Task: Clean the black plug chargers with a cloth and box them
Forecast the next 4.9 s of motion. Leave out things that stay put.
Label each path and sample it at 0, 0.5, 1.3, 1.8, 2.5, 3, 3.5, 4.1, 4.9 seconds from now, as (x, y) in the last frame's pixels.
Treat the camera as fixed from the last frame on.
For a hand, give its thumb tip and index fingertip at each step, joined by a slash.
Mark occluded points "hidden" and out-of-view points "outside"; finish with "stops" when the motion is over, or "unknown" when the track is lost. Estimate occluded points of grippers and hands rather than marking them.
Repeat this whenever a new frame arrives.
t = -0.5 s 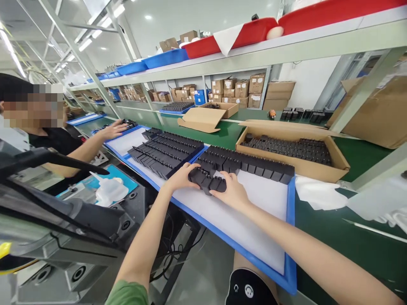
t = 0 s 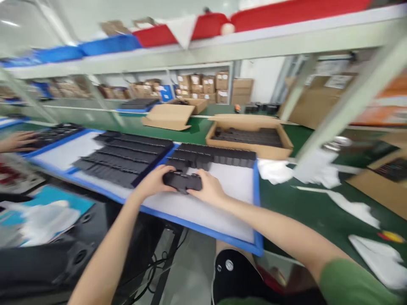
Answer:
row of six black plug chargers: (182, 181) (292, 212) (333, 239) (326, 237) stops
white wiping cloth: (379, 259) (379, 259) (379, 259) (367, 248) (350, 212) (327, 148) (330, 145) (326, 145) (313, 140)
left hand: (178, 187)/(174, 172) (272, 216)/(260, 190) (310, 248)/(307, 212) (303, 240)/(296, 206) (289, 222)/(284, 205) (287, 219)/(286, 208) (287, 223)/(290, 207) (290, 223)/(290, 208) (291, 225)/(294, 208)
right hand: (188, 191)/(194, 176) (309, 236)/(313, 208) (362, 269)/(355, 218) (389, 243)/(377, 231) (388, 187)/(372, 191) (341, 147)/(325, 143) (348, 151)/(326, 138) (337, 146)/(323, 140) (345, 146)/(324, 140)

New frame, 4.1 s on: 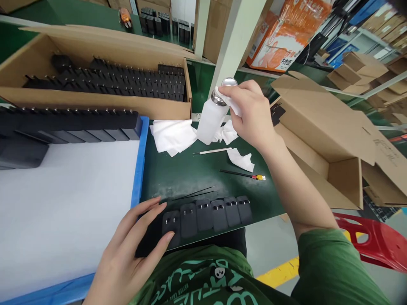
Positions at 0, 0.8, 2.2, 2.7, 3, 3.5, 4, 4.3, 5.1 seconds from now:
row of six black plug chargers: (207, 218) (207, 218) (217, 213) (219, 212) (219, 210) (213, 218) (213, 218) (207, 217) (211, 217)
white wiping cloth: (229, 99) (217, 91) (240, 227) (237, 229) (214, 220) (180, 206) (225, 199) (248, 195) (245, 227)
left hand: (165, 229)/(167, 208) (168, 229)/(173, 205) (216, 220)/(214, 201) (214, 216)/(215, 200) (226, 240)/(218, 211) (228, 246)/(248, 229) (221, 248)/(244, 228) (221, 250)/(242, 226) (176, 239)/(176, 196)
right hand: (228, 101)/(215, 91) (237, 101)/(217, 92) (238, 235)/(234, 209) (227, 235)/(222, 234) unknown

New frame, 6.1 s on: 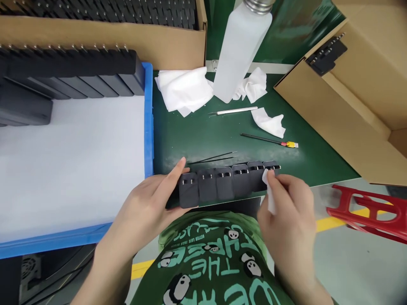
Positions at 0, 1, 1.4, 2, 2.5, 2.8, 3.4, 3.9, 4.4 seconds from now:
row of six black plug chargers: (229, 184) (228, 182) (226, 180) (222, 180) (221, 181) (224, 182) (230, 182) stops
white wiping cloth: (268, 188) hidden hidden (171, 208) (189, 194) (192, 188) (221, 184) (257, 187) (251, 181)
left hand: (191, 200)/(190, 160) (187, 197)/(186, 159) (184, 193)/(184, 158) (172, 191)/(181, 158) (178, 190)/(182, 157) (180, 192)/(183, 157) (190, 197)/(189, 159) (192, 198)/(190, 160) (192, 200)/(188, 160)

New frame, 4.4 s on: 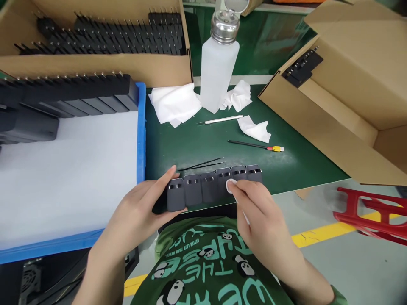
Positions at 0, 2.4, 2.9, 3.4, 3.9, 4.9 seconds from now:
white wiping cloth: (231, 186) (197, 189) (199, 195) (214, 193) (203, 198) (255, 207)
left hand: (180, 205)/(174, 168) (187, 231)/(178, 183) (191, 199)/(192, 175) (196, 196)/(196, 172) (192, 194)/(196, 172) (208, 191)/(203, 164)
right hand: (245, 204)/(228, 191) (213, 200)/(193, 193) (211, 209)/(195, 197) (225, 206)/(207, 190) (211, 212)/(197, 196) (254, 205)/(240, 194)

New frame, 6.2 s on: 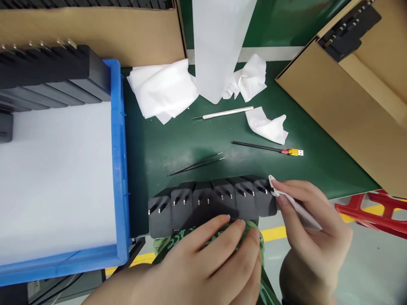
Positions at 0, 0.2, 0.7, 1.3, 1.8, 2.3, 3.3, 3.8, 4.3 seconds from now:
row of six black plug chargers: (213, 206) (213, 205) (211, 206) (214, 205) (217, 205) (214, 207) (211, 207) (213, 205) (201, 206)
white wiping cloth: (293, 204) (293, 203) (293, 201) (297, 182) (229, 183) (230, 182) (254, 173) (240, 173) (317, 246)
left hand: (246, 264)/(253, 254) (253, 261)/(261, 248) (260, 250)/(270, 233) (257, 239)/(266, 222) (257, 235)/(265, 219) (255, 230)/(264, 220) (259, 232)/(267, 219) (259, 231)/(266, 218) (179, 228)/(161, 182)
right hand: (277, 199)/(274, 190) (278, 198)/(273, 189) (278, 198)/(274, 189) (284, 176)/(264, 180) (230, 178)/(215, 202) (230, 174)/(219, 199) (239, 172)/(238, 190) (238, 172)/(229, 189) (287, 237)/(269, 229)

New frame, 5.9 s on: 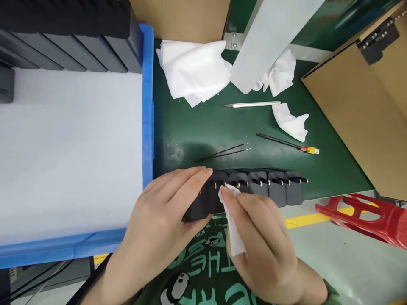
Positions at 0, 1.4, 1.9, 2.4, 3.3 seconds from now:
white wiping cloth: hidden (279, 268) (314, 246) (344, 227) (262, 266)
left hand: (202, 199)/(210, 175) (204, 201)/(211, 175) (210, 203)/(212, 175) (206, 203)/(209, 173) (206, 201)/(210, 174)

